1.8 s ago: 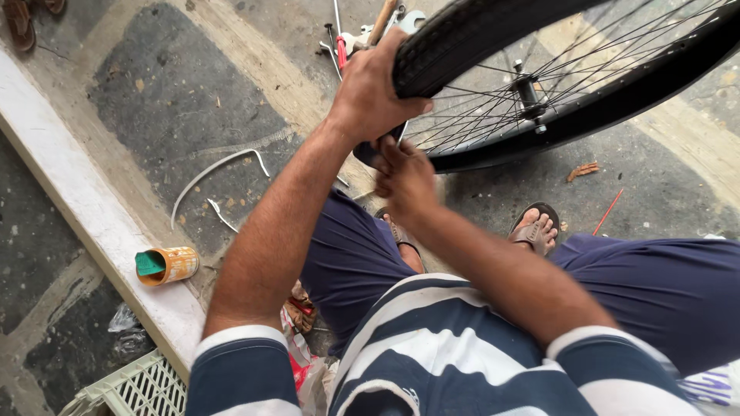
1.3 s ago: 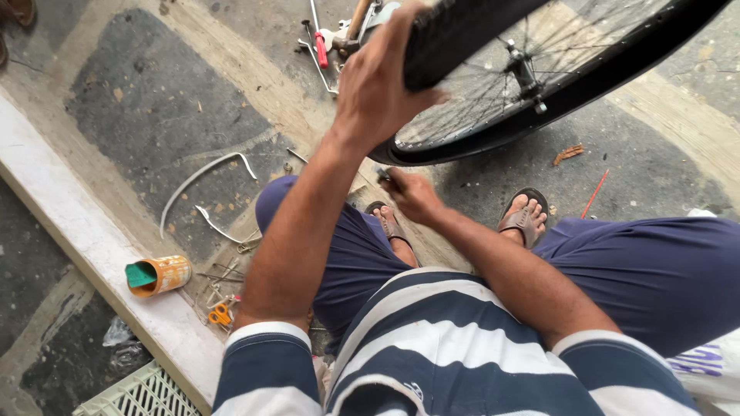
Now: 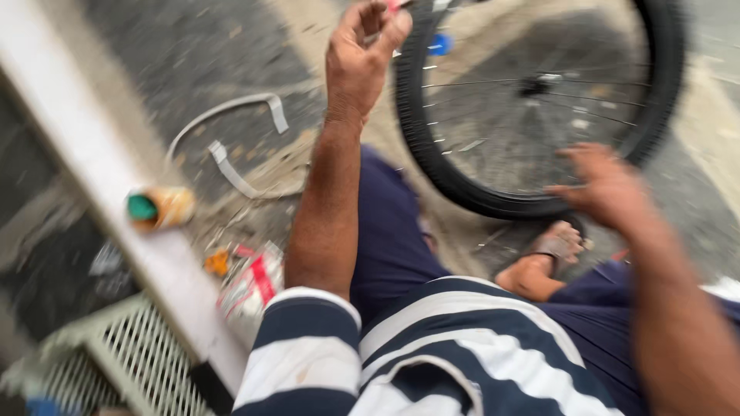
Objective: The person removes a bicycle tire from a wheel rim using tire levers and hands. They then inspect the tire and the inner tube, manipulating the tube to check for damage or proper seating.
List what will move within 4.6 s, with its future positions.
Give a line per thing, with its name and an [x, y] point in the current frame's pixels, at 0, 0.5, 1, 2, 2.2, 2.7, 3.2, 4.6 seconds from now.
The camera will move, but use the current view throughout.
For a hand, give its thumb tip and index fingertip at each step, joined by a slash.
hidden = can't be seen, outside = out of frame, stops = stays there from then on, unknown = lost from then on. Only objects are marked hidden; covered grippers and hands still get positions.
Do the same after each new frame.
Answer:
black rubber inner tube: hidden [358, 246] [379, 239] [515, 196] [547, 145] [537, 147] [535, 169] [689, 178]
left hand: [399, 25]/[384, 15] [350, 217]/[336, 216] [366, 246]/[363, 237] [505, 208]/[521, 123] [523, 164]/[545, 97] [522, 124]/[513, 62] [524, 139]/[532, 121] [480, 255]/[492, 242]

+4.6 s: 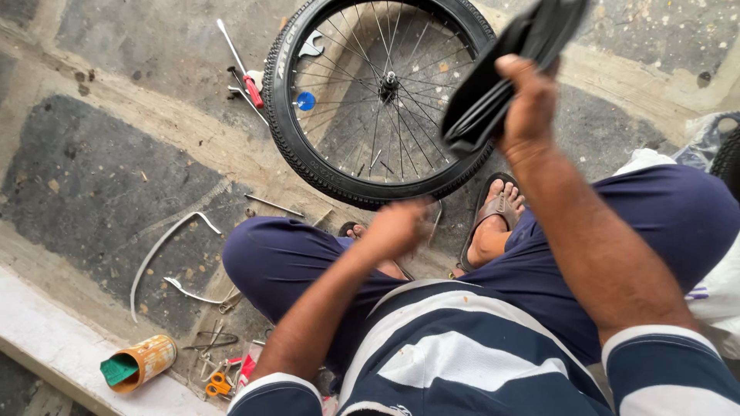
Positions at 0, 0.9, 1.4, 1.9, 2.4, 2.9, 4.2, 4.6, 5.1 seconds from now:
black rubber inner tube: [509, 75] [360, 119] [375, 134] [366, 141] stops
left hand: [425, 229]/[430, 212] [378, 128]/[400, 112] [428, 166]/[391, 116] [415, 159]/[406, 122] [413, 159]/[409, 126] [412, 159]/[412, 128] stops
right hand: [506, 63]/[526, 39] [411, 145]/[410, 139] [427, 136]/[426, 133] [417, 152]/[422, 143] [421, 153]/[436, 162] [423, 155]/[424, 154] [426, 142]/[425, 160] [422, 157]/[428, 145] [427, 144]/[424, 161]

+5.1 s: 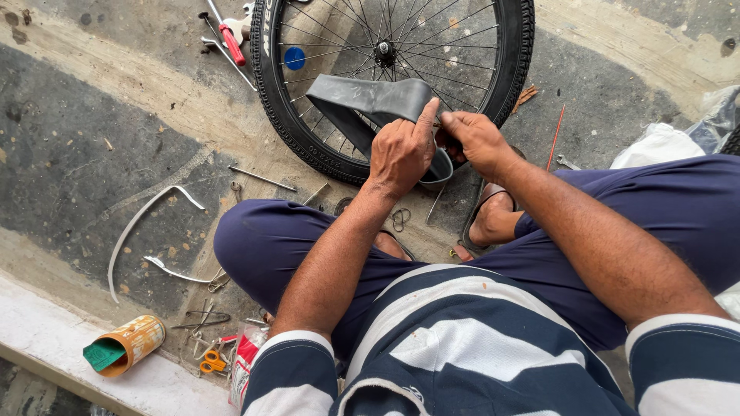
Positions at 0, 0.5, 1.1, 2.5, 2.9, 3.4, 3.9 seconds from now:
black rubber inner tube: [373, 106] [372, 108] [373, 118] [396, 137] [404, 189] [496, 146] [375, 189]
left hand: [428, 131]/[432, 95] [429, 132]/[432, 96] [420, 131]/[414, 94] [360, 87]/[355, 80] [385, 101]/[408, 109] [391, 147]/[387, 137] [282, 40]/[260, 28]
right hand: [441, 114]/[435, 133] [445, 112]/[440, 126] [502, 61]/[503, 76] [386, 170]/[384, 158] [421, 228]/[412, 216] [587, 178]/[561, 155] [575, 113]/[564, 92]

